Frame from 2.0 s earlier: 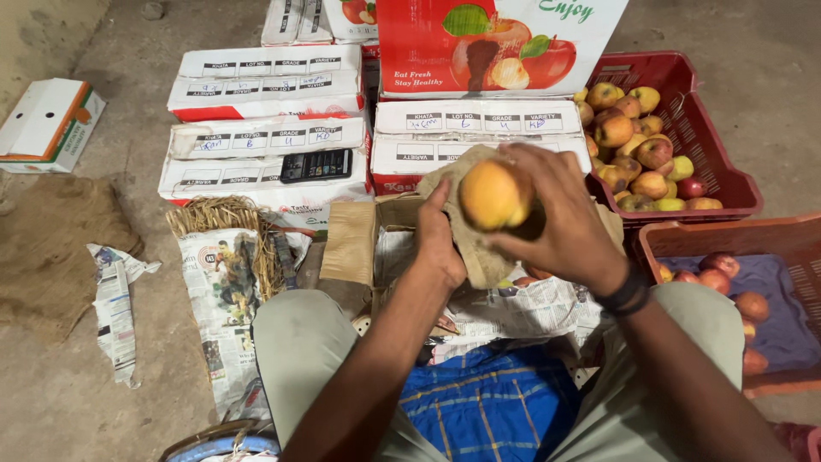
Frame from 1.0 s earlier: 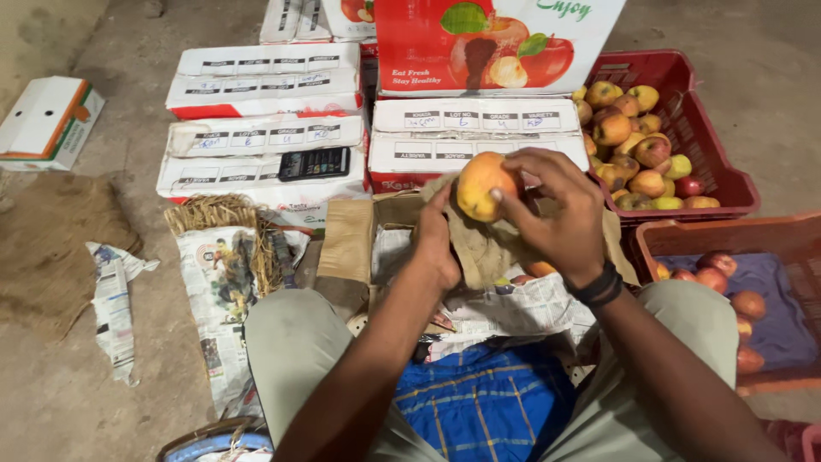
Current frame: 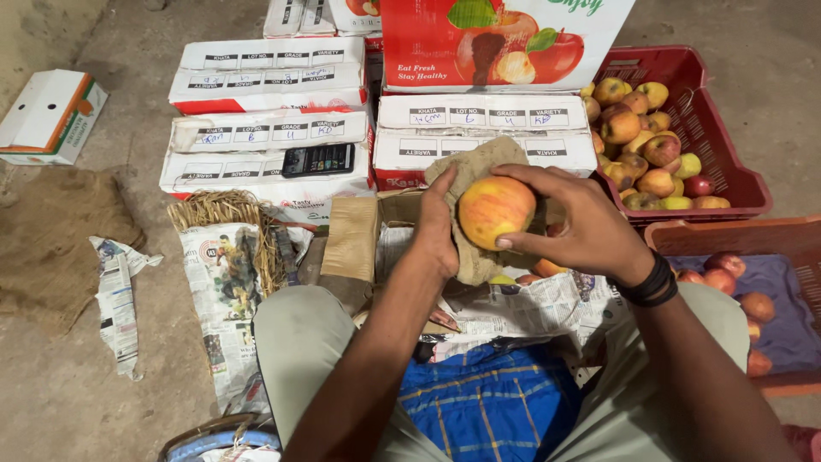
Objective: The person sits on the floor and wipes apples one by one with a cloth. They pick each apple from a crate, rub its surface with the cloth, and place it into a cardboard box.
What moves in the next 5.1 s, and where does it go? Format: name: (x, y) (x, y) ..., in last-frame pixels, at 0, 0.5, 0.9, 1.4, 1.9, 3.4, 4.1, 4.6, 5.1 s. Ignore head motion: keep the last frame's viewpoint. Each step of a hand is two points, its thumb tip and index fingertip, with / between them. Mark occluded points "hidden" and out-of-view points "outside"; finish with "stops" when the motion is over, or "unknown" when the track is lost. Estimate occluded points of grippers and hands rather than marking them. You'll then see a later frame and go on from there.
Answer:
tan burlap cloth: (477, 212) (479, 206) (484, 242) (489, 237) (468, 207) (482, 222) (472, 210) (472, 205) (468, 199)
red-yellow apple: (496, 212) (492, 219) (495, 192) (510, 179) (506, 205) (501, 232) (491, 216) (488, 210) (485, 202)
left hand: (452, 166)/(495, 185) (451, 167)/(477, 185) (462, 169)/(496, 172) (463, 169)/(501, 174) (440, 170)/(480, 174) (462, 185)/(477, 204) (445, 174)/(481, 194) (442, 174)/(466, 185) (440, 172)/(458, 189)
right hand: (507, 248)/(504, 170) (502, 269)/(500, 176) (505, 248)/(498, 159) (493, 216)/(516, 144) (502, 244)/(508, 165) (497, 269)/(490, 189) (486, 253)/(490, 179) (484, 249)/(502, 167) (490, 243)/(496, 159)

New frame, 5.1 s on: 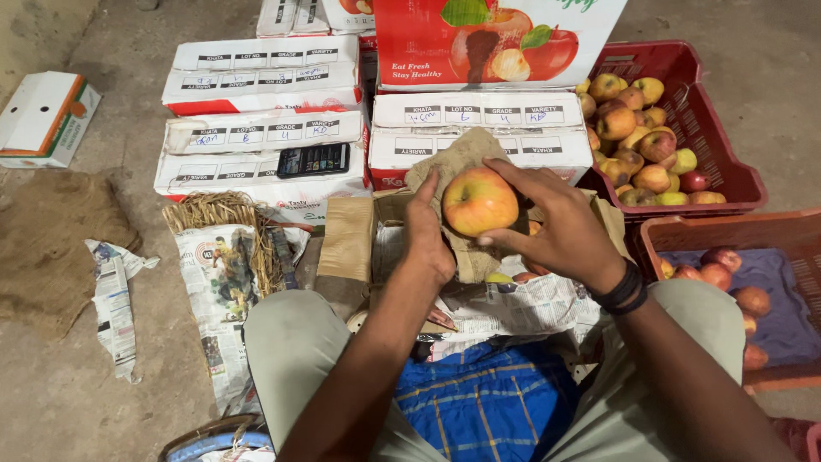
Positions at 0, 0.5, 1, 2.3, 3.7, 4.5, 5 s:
tan burlap cloth: (463, 199) (466, 202) (479, 213) (486, 243) (485, 237) (489, 239) (474, 219)
red-yellow apple: (480, 203) (488, 209) (499, 220) (501, 198) (499, 186) (518, 188) (489, 203)
left hand: (434, 172)/(454, 189) (432, 170)/(470, 175) (451, 178)/(476, 191) (451, 189)/(466, 207) (451, 183)/(486, 185) (463, 181)/(498, 182) (446, 179)/(484, 190)
right hand: (485, 244)/(491, 160) (480, 253)/(489, 169) (493, 264)/(496, 175) (492, 239)/(504, 162) (500, 225)/(509, 154) (506, 208)/(528, 153) (492, 242)/(497, 167)

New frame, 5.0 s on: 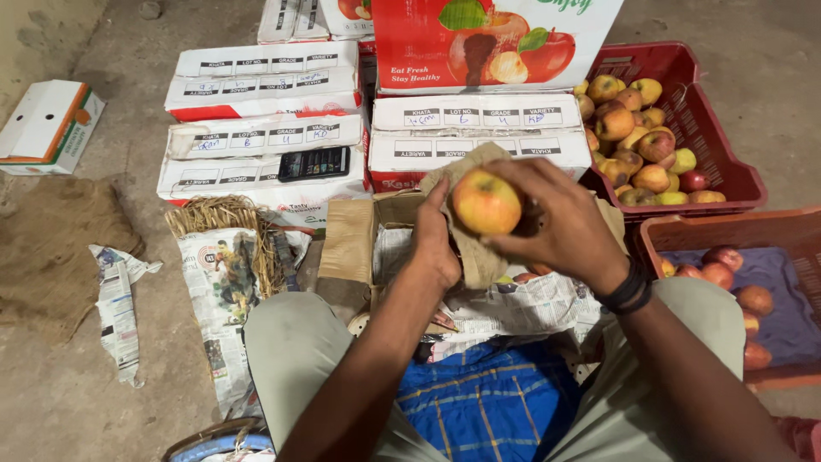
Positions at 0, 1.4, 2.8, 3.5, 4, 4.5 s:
tan burlap cloth: (473, 218) (410, 161) (433, 178) (460, 181) (460, 178) (468, 191)
yellow-red apple with dark blemish: hidden hidden (534, 157) (511, 181) (483, 207) (484, 208)
left hand: (445, 179)/(483, 189) (360, 142)/(392, 129) (391, 154)/(420, 144) (430, 165)/(454, 156) (428, 168)/(458, 171) (432, 172)/(464, 172)
right hand: (490, 240)/(494, 166) (431, 262)/(413, 241) (531, 195)/(558, 133) (512, 216)/(536, 142) (496, 229)/(495, 164) (494, 226)/(488, 170)

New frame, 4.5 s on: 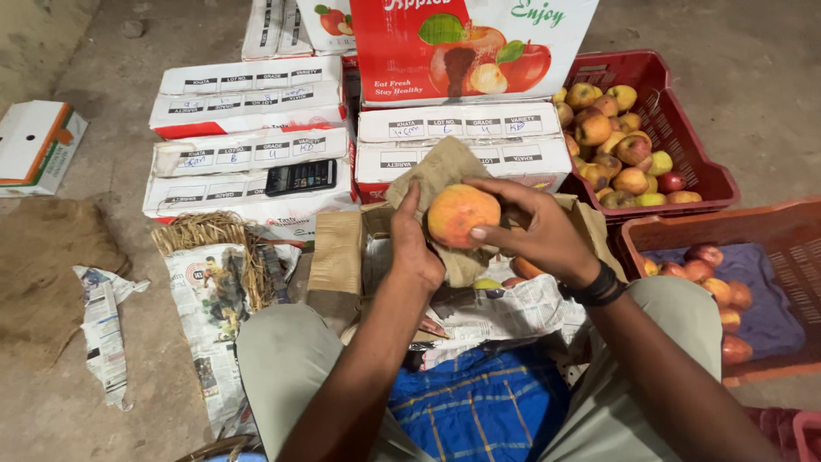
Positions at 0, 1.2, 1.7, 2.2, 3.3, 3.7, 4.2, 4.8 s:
tan burlap cloth: (449, 199) (452, 207) (446, 217) (458, 221) (459, 224) (467, 235) (459, 213) (468, 234)
yellow-red apple with dark blemish: (463, 216) (463, 220) (471, 215) (478, 201) (469, 216) (476, 187) (476, 207) (486, 190)
left hand: (412, 182)/(444, 181) (414, 183)/(451, 190) (422, 183)/(453, 186) (425, 187)/(461, 182) (428, 191)/(461, 194) (431, 191)/(463, 191) (426, 181)/(460, 180) (430, 184)/(456, 188)
right hand: (472, 233)/(466, 179) (468, 235)/(463, 199) (467, 248)/(475, 179) (470, 240)/(493, 169) (476, 254)/(482, 182) (479, 225)/(487, 162) (472, 243)/(477, 174) (493, 226)/(494, 161)

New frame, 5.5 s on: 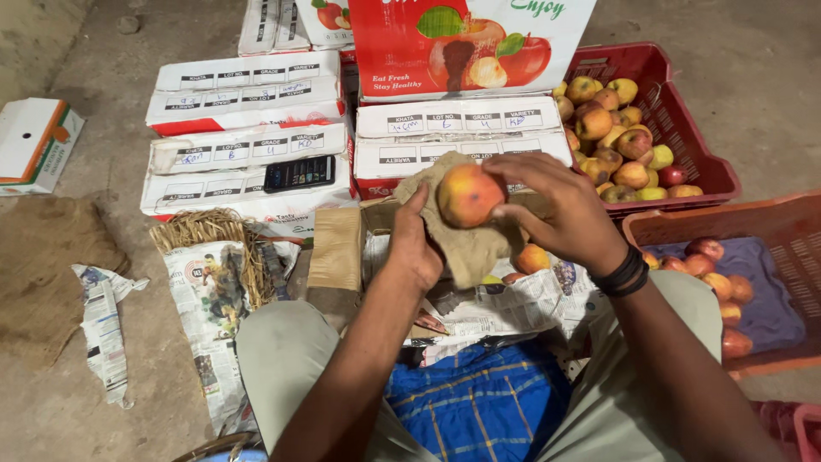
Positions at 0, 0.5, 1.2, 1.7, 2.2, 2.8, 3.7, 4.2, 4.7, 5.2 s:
tan burlap cloth: (467, 231) (484, 238) (461, 208) (472, 217) (482, 243) (470, 226) (486, 238) (483, 234) (488, 237) (489, 241)
yellow-red apple with dark blemish: (471, 195) (494, 175) (486, 229) (488, 226) (483, 203) (487, 207) (502, 194) (511, 175) (506, 175) (504, 183)
left hand: (425, 180)/(458, 186) (444, 179)/(480, 184) (433, 176)/(472, 187) (442, 184)/(484, 195) (441, 187)/(484, 197) (448, 182)/(489, 199) (447, 188)/(484, 192) (453, 180)/(491, 181) (453, 187)/(490, 190) (448, 186)/(488, 193)
right hand: (497, 219)/(491, 165) (495, 218)/(501, 142) (484, 273)/(476, 187) (497, 270)/(480, 179) (496, 241)/(488, 161) (480, 242)/(498, 163) (481, 240)/(504, 157) (488, 218)/(517, 136) (481, 216)/(512, 134) (479, 226)/(507, 145)

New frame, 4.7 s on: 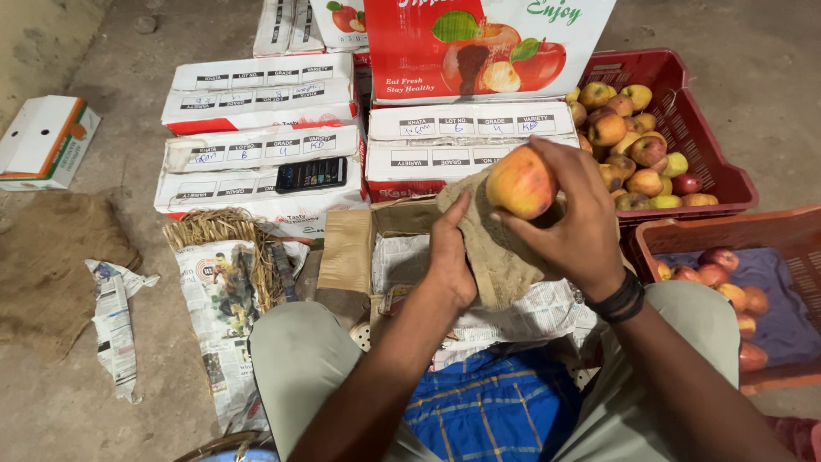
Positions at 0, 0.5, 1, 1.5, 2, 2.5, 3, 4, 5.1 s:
tan burlap cloth: (499, 244) (500, 248) (497, 247) (481, 223) (476, 224) (490, 241) (489, 246) (487, 229) (481, 224)
yellow-red apple with dark blemish: (521, 182) (518, 190) (503, 200) (506, 238) (498, 235) (501, 227) (502, 215) (506, 226) (495, 212)
left hand: (466, 193)/(502, 197) (461, 192)/(500, 200) (451, 189)/(497, 200) (445, 191)/(483, 199) (446, 185)/(488, 190) (454, 192)/(499, 199) (450, 196)/(490, 204) (450, 197)/(486, 198) (444, 188)/(478, 193)
right hand: (494, 223)/(527, 142) (492, 232)/(522, 153) (494, 239)/(505, 164) (507, 269)/(499, 200) (504, 272)/(491, 196) (494, 268)/(492, 188) (494, 250)/(499, 173) (512, 256)/(503, 189) (491, 258)/(499, 178)

